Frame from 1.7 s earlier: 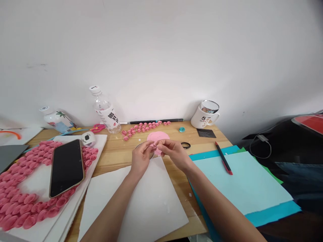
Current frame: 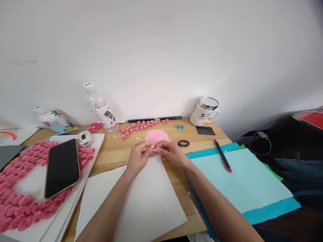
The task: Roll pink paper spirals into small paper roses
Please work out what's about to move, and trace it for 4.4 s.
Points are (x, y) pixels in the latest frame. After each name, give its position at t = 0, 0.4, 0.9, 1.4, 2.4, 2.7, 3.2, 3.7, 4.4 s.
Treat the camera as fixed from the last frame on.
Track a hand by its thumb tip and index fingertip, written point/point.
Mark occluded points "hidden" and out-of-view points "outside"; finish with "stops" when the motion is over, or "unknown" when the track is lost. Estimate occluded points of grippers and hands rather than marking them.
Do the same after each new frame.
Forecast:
left hand: (157, 147)/(156, 147) (156, 147)/(156, 146) (152, 148)/(157, 144) stops
right hand: (156, 149)/(158, 154) (156, 148)/(156, 151) (155, 148)/(157, 146) (156, 148)/(157, 147) (157, 146)/(157, 146) (156, 147)/(159, 148) (156, 147)/(155, 150) stops

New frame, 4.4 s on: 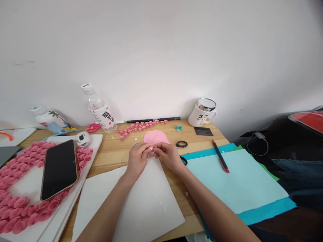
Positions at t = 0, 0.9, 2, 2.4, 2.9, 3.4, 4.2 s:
small pink paper rose: (151, 148) (152, 148) (142, 142) (149, 146) stops
left hand: (148, 149)/(155, 148) (149, 149)/(155, 149) (145, 143)/(144, 140) (150, 146)/(151, 144) (151, 148)/(152, 146) stops

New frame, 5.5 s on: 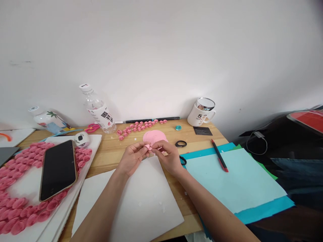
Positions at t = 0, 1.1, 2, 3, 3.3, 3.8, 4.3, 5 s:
left hand: (149, 148)/(150, 145) (154, 150)/(155, 149) (151, 148)/(151, 147) stops

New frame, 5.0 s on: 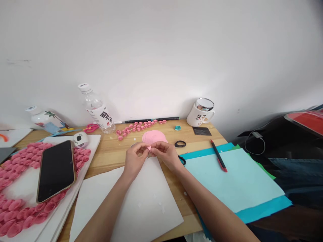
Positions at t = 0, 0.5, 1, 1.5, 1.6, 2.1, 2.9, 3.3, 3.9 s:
small pink paper rose: (149, 148) (150, 148) (154, 144) (158, 140) (165, 124) (167, 122) stops
pink paper spiral: (154, 137) (154, 137) (154, 137) (154, 137) (154, 137) (154, 137) (154, 137) (153, 143) (156, 145)
black-handled scissors: (179, 149) (179, 149) (179, 149) (179, 149) (179, 149) (179, 149) (168, 150) (179, 143) (179, 143)
metal ring: (139, 151) (139, 151) (139, 151) (139, 151) (139, 151) (138, 152) (129, 150) stops
left hand: (150, 149)/(150, 148) (150, 151)/(151, 149) (147, 144)/(149, 150) (141, 146)/(145, 144) (140, 148)/(144, 145) (151, 159)/(148, 149) (137, 153)/(141, 145) (139, 151)/(143, 146) (140, 152)/(145, 147)
right hand: (152, 150)/(151, 148) (150, 153)/(150, 147) (156, 144)/(154, 143) (159, 138)/(160, 136) (164, 126)/(165, 126) (167, 123)/(170, 124) (176, 148)/(171, 143) (162, 141)/(163, 138) (160, 146)/(162, 141)

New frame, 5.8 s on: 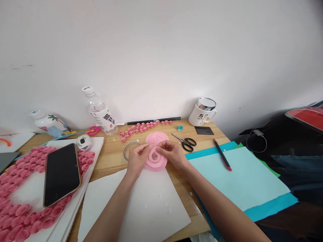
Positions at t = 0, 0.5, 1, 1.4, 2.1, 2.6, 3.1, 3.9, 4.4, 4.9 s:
pink paper spiral: (155, 158) (154, 159) (156, 163) (156, 163) (155, 163) (155, 162) (155, 162) (155, 163) stops
left hand: (153, 146)/(154, 146) (154, 148)/(154, 148) (155, 149)/(155, 150) (155, 149)/(155, 149) (154, 149)/(154, 150) (155, 148)/(154, 150) (155, 149)/(155, 150) (155, 149)/(156, 150) (156, 149)/(156, 151) (158, 151)/(158, 152)

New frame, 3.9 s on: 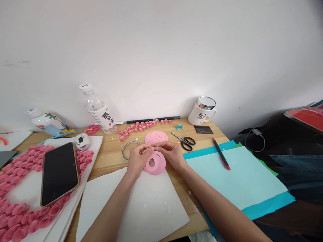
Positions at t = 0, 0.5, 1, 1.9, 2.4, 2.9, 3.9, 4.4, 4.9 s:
pink paper spiral: (154, 163) (154, 162) (156, 164) (156, 174) (157, 179) (157, 166) (156, 158) stops
left hand: (154, 148)/(155, 149) (155, 149)/(155, 151) (157, 150)/(157, 151) (159, 156)/(164, 159) (162, 161)/(164, 164) (155, 149)/(157, 154) (153, 145)/(153, 154) (155, 150)/(154, 150) (155, 151)/(151, 150)
right hand: (157, 148)/(156, 147) (158, 148)/(158, 144) (157, 151)/(160, 146) (156, 161)/(160, 153) (156, 165)/(159, 155) (157, 151)/(154, 149) (160, 146)/(160, 145) (162, 144)/(160, 142) (161, 145)/(162, 144)

